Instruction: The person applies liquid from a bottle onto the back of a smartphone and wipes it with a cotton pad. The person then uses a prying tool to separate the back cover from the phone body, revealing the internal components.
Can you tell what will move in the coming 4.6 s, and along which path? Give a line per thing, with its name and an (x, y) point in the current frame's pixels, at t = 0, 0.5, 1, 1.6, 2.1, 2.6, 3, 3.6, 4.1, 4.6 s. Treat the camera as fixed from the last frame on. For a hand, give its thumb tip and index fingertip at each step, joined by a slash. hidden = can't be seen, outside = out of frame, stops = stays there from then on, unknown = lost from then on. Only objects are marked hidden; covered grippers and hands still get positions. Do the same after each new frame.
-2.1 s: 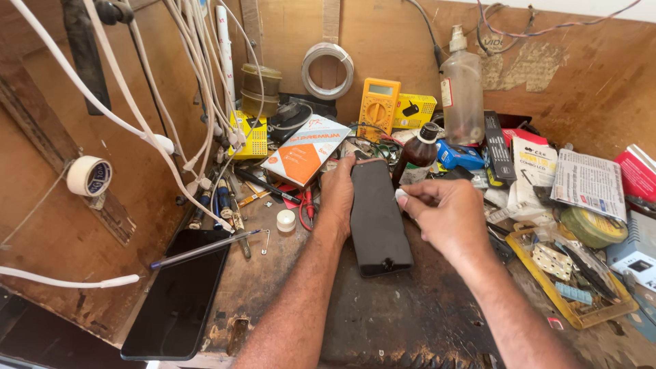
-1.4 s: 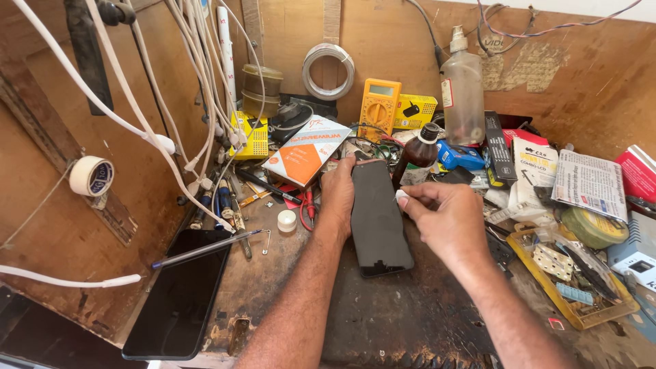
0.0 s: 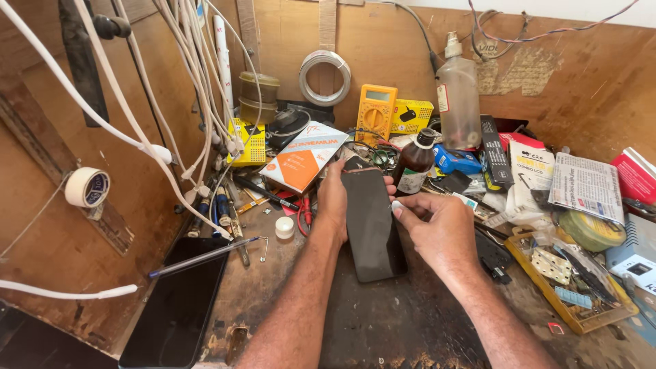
small white-tipped prying tool: (403, 210) (404, 213) (403, 212) (407, 224) (404, 218) (405, 220) (406, 225) (412, 237) (407, 228) (405, 223)
right hand: (396, 209)/(397, 206) (396, 212)/(398, 208) (396, 212)/(398, 206) (397, 217)/(397, 213) (395, 216)/(395, 212) (399, 221)/(401, 210) (400, 225)/(404, 214) (403, 226)/(400, 223) (400, 227)/(402, 217) (396, 223)/(397, 215)

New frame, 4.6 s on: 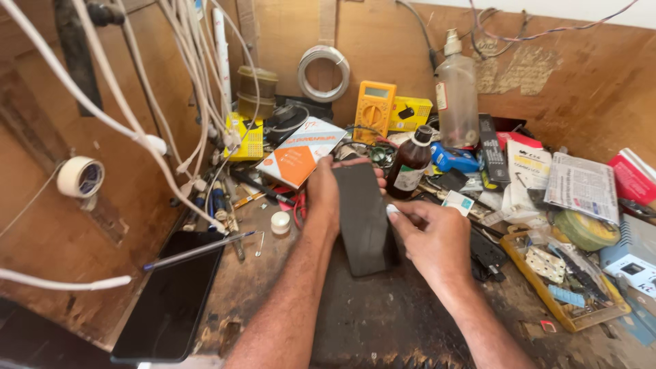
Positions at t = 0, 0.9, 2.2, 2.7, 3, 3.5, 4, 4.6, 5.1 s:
black smartphone with dark green back: (365, 218) (356, 205) (358, 208) (359, 208) (361, 208) stops
small white-tipped prying tool: (401, 215) (388, 199) (392, 208) (392, 204) (393, 206) (399, 216) (394, 206) (398, 217) (397, 210)
left hand: (330, 153)/(370, 157) (312, 149)/(349, 148) (316, 148)/(357, 154) (318, 146)/(358, 151) stops
right hand: (392, 216)/(393, 208) (382, 198)/(384, 190) (385, 209)/(386, 198) (386, 205)/(386, 196) (385, 205)/(384, 196) (388, 204)/(386, 201) (387, 206)/(388, 194) (390, 208)/(387, 203) (388, 210)/(390, 197)

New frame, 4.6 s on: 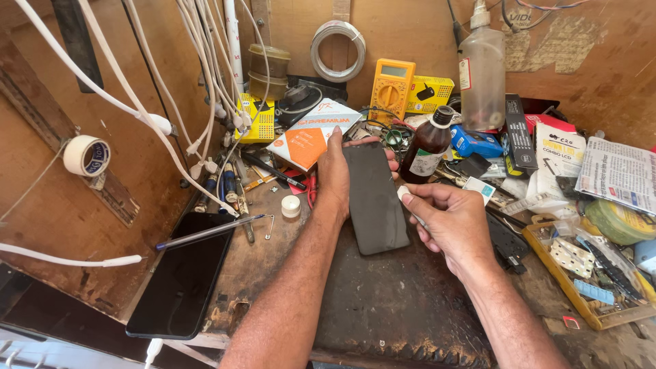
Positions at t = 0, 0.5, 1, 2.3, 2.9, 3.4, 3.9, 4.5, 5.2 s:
small white-tipped prying tool: (414, 207) (413, 200) (412, 205) (423, 219) (414, 210) (419, 220) (416, 213) (419, 223) (426, 228)
left hand: (334, 131)/(379, 138) (336, 132)/(377, 140) (335, 131)/(377, 140) (342, 131)/(385, 140) (339, 130)/(381, 138) (338, 129)/(381, 136) (335, 131)/(379, 135) (332, 130)/(376, 132) (324, 127)/(368, 127)
right hand: (405, 198)/(403, 193) (403, 200)/(406, 186) (405, 200)/(402, 194) (412, 205)/(409, 200) (408, 209)/(409, 201) (410, 212)/(407, 208) (409, 210)/(407, 204) (411, 221)/(410, 213) (418, 215)/(410, 210)

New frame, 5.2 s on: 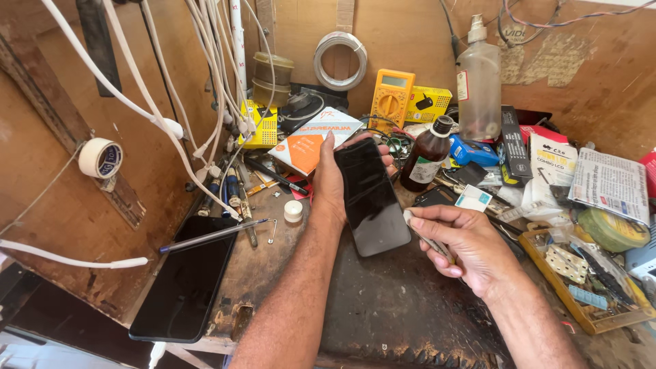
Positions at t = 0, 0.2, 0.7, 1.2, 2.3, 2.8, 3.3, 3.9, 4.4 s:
black smartphone with dark green back: (372, 198) (373, 198) (376, 200) (377, 198) (383, 189) stops
small white-tipped prying tool: (426, 236) (427, 234) (427, 231) (424, 221) (424, 207) (420, 202) (423, 202) (423, 197) (419, 192)
left hand: (326, 134)/(369, 136) (328, 133)/(372, 134) (336, 133)/(369, 142) (339, 131)/(369, 141) (371, 137)/(368, 136) (370, 137)/(365, 137) (368, 137)/(359, 137) stops
right hand: (419, 222)/(411, 218) (416, 223)/(410, 215) (413, 220)/(413, 216) (403, 226)/(406, 230) (421, 209)/(420, 199) (420, 208)/(418, 201) (417, 204)/(420, 193) (416, 199)/(417, 182) (412, 196)/(414, 180)

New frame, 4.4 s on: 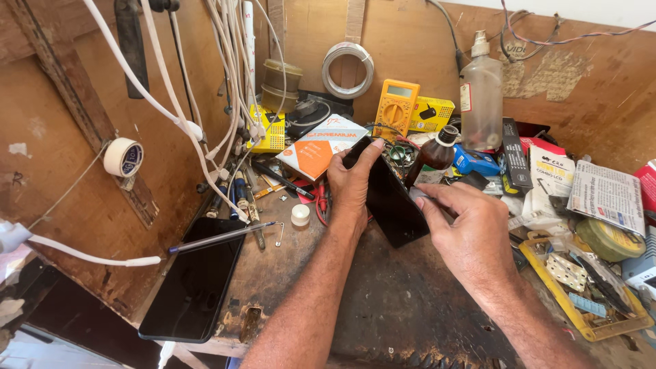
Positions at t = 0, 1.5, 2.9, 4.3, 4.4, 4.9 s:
small white-tipped prying tool: (425, 198) (423, 205) (401, 165) (433, 214) (432, 212) (439, 225)
right hand: (419, 202)/(420, 186) (415, 201)/(410, 197) (401, 170)/(402, 157) (414, 203)/(416, 202) (413, 203)/(415, 202) (434, 228)/(438, 218)

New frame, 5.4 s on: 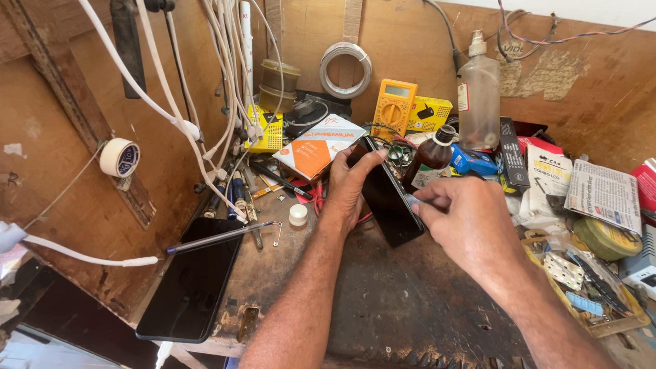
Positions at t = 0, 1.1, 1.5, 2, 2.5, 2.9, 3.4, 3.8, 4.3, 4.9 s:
black smartphone with dark green back: (385, 193) (389, 195) (387, 195) (386, 191) (380, 187) (377, 185) (374, 181) (376, 180) (388, 183) (399, 181)
small white-tipped prying tool: (417, 203) (413, 193) (408, 192) (439, 224) (427, 214) (434, 218) (423, 223) (415, 228) hidden hidden
left hand: (381, 154)/(366, 145) (393, 158)/(371, 144) (388, 158)/(368, 144) (383, 157)/(361, 142) (375, 153)/(353, 139) (367, 148)/(354, 134) (353, 142)/(358, 142) (358, 141)/(359, 131) (380, 149)/(359, 129) (385, 151)/(388, 141)
right hand: (419, 210)/(421, 198) (408, 190)/(406, 185) (403, 188)/(401, 185) (433, 216)/(431, 202) (425, 219)/(427, 204) (434, 228)/(437, 210) (418, 231)/(418, 223) (431, 205)/(410, 202) (413, 200)/(395, 194) (417, 204)/(415, 192)

